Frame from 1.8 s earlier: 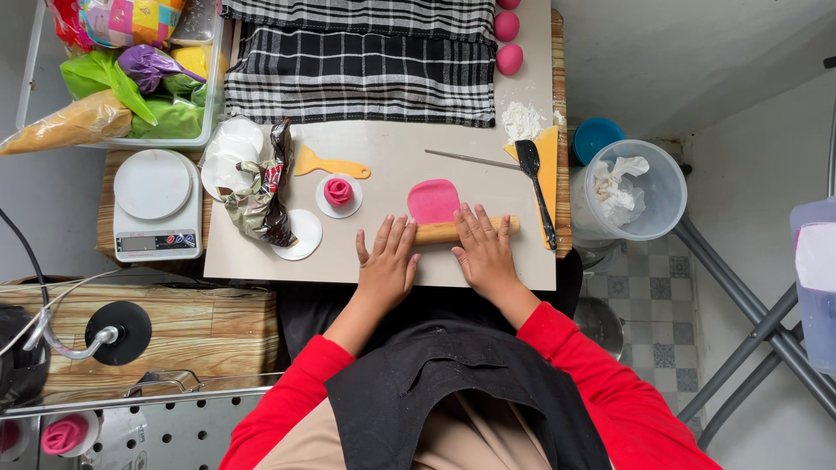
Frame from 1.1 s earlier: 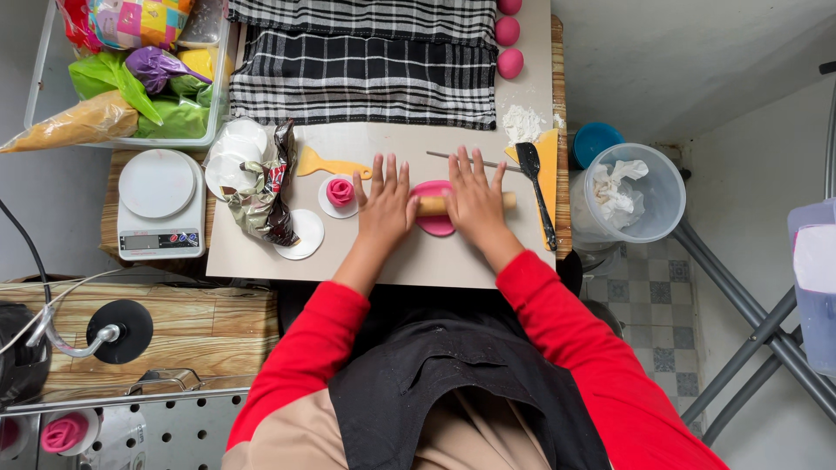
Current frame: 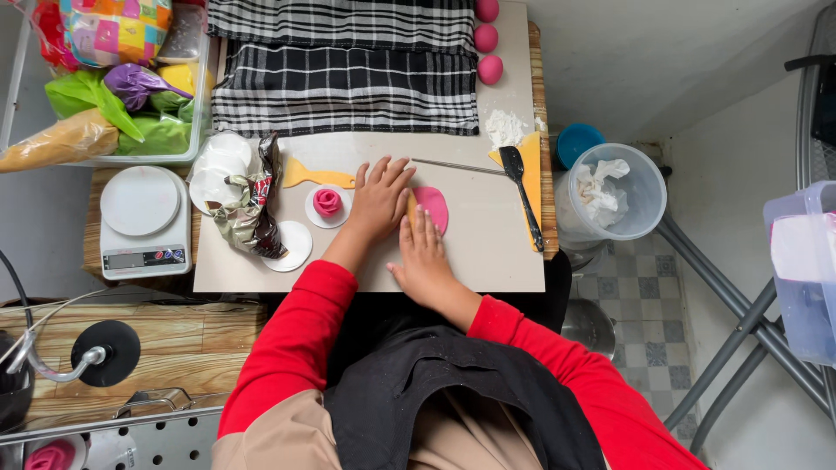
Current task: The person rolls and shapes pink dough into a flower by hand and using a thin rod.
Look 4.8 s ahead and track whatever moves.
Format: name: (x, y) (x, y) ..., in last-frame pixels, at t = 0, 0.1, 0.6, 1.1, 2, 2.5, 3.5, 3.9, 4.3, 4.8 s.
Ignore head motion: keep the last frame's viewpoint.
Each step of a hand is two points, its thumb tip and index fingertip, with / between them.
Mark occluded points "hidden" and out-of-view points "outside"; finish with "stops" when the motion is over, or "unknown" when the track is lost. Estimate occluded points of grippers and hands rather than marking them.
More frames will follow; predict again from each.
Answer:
wooden rolling pin: (414, 215) (407, 215) (449, 226) (463, 193) (458, 193) (452, 192) (432, 232) (433, 237) (432, 246) (434, 257)
flattened pink dough: (427, 213) (427, 213) (427, 213) (432, 216) (427, 192) (419, 225) stops
left hand: (405, 191)/(413, 171) (395, 197)/(402, 174) (467, 175)/(458, 135) (428, 199)/(427, 168) (418, 188)/(420, 181) (409, 242)/(415, 231) (400, 211)/(391, 176) (401, 222)/(391, 191) (405, 239)/(395, 208) (411, 264)/(397, 231)
right hand: (391, 268)/(406, 219) (385, 274)/(396, 225) (437, 237)/(459, 204) (478, 225)/(482, 196) (473, 211)/(475, 195) (462, 217)/(468, 191) (417, 199)/(428, 160) (420, 213)/(428, 176) (423, 231)/(429, 193) (427, 259)/(434, 220)

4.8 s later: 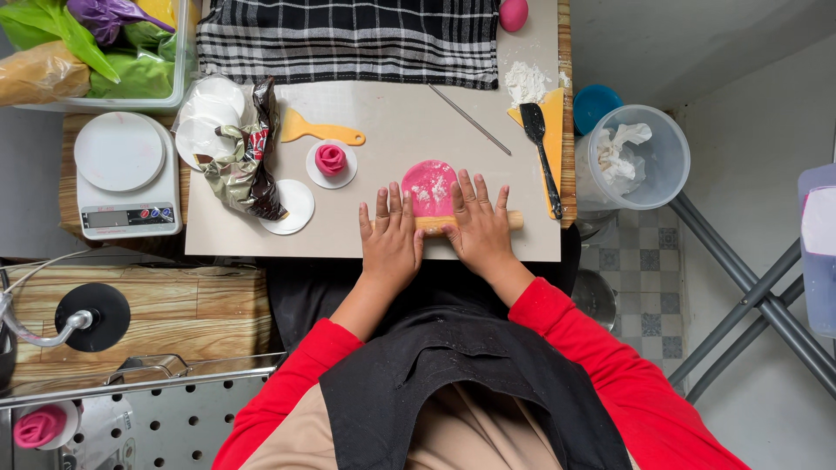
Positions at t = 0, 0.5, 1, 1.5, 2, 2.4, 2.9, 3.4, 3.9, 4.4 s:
wooden rolling pin: (448, 225) (440, 204) (435, 218) (422, 230) (429, 207) (440, 195) (447, 201) (466, 215) (427, 195) (438, 201)
left hand: (423, 232)/(409, 194) (403, 203)/(422, 166) (404, 209)/(419, 170) (373, 235)/(392, 203) (413, 242)/(407, 217) (428, 226)/(399, 184) (438, 247)/(409, 200) (443, 265)/(447, 223) (390, 219)/(404, 193) (435, 222)/(397, 172)
right hand: (440, 226)/(450, 183) (450, 226)/(454, 183) (424, 250)/(438, 208) (433, 264)/(418, 228) (449, 179)/(441, 177) (404, 148)/(384, 118) (400, 186)/(388, 140) (442, 205)/(441, 152) (442, 182)/(430, 150) (394, 169)/(392, 115)

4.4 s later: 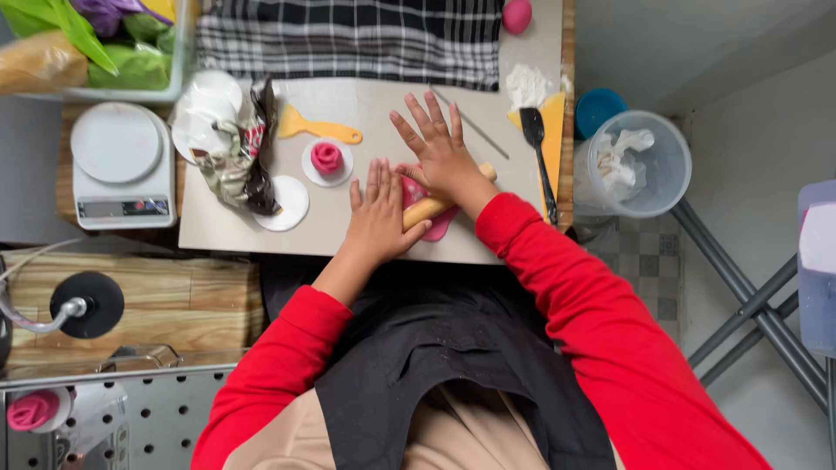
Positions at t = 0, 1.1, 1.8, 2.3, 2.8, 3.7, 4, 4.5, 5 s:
wooden rolling pin: (435, 204) (439, 202) (454, 195) (471, 190) (452, 222) (476, 179) (428, 187) (424, 174) (427, 150)
left hand: (431, 225)/(395, 173) (417, 197)/(430, 177) (460, 158)/(458, 119) (497, 132)/(478, 86) (472, 161)/(468, 122) (457, 158)/(445, 113) (399, 207)/(381, 182) (397, 184)/(378, 182) (405, 157)/(388, 159)
right hand: (391, 170)/(391, 116) (461, 247)/(464, 207) (448, 228)/(472, 199) (474, 218)/(485, 211) (435, 252)/(459, 218) (500, 215)/(499, 180) (469, 184)/(456, 170) (443, 164)/(444, 131) (435, 112)/(435, 83)

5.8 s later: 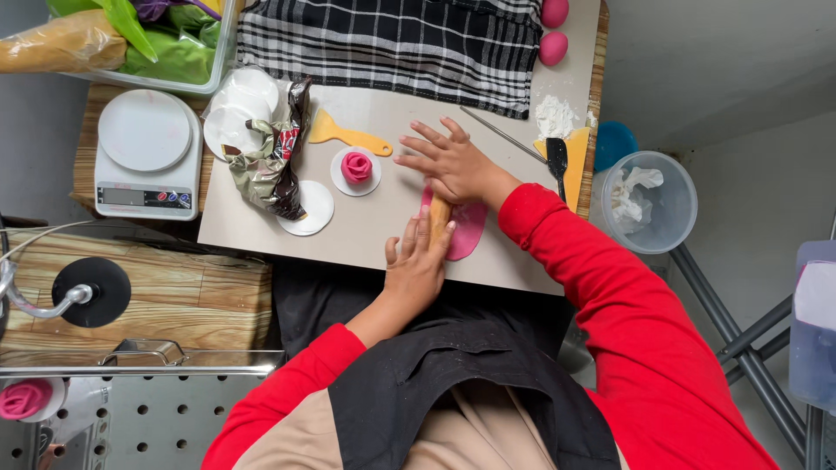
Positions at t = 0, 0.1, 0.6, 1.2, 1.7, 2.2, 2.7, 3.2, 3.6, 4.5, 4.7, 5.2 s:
wooden rolling pin: (440, 213) (437, 212) (416, 200) (416, 200) (411, 201) (455, 198) (453, 185) (470, 205) (477, 223) (464, 201) (473, 202) (483, 197)
pink dough rose on paper round: (355, 168) (355, 168) (355, 168) (357, 166) (336, 161) stops
left hand: (440, 260)/(451, 225) (436, 262)/(446, 226) (411, 257)/(412, 221) (410, 259)/(395, 221) (402, 250)/(388, 221) (417, 204)/(425, 182) (434, 174)/(418, 168) (473, 165)/(470, 156) (482, 169)/(487, 158) (444, 271)/(429, 243) (463, 272)/(445, 231) (465, 266)/(471, 220)
right hand: (427, 177)/(398, 160) (417, 174)/(387, 154) (392, 169)/(353, 132) (367, 193)/(354, 123) (369, 176)/(355, 119) (475, 217)/(495, 193) (478, 188)/(496, 177) (470, 228)/(483, 207) (464, 242)/(487, 217) (468, 193)/(455, 191) (476, 189)/(466, 187) (440, 177)/(428, 136)

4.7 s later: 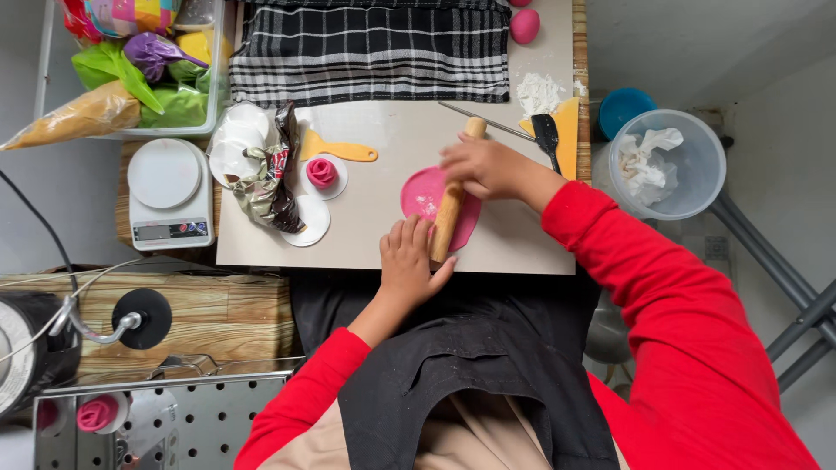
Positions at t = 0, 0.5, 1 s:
wooden rolling pin: (455, 193) (465, 187) (482, 201)
left hand: (454, 264)/(430, 226) (459, 258)/(455, 212) (479, 266)/(494, 234)
right hand: (458, 181)/(447, 180) (421, 175)/(403, 138) (462, 191)/(446, 150)

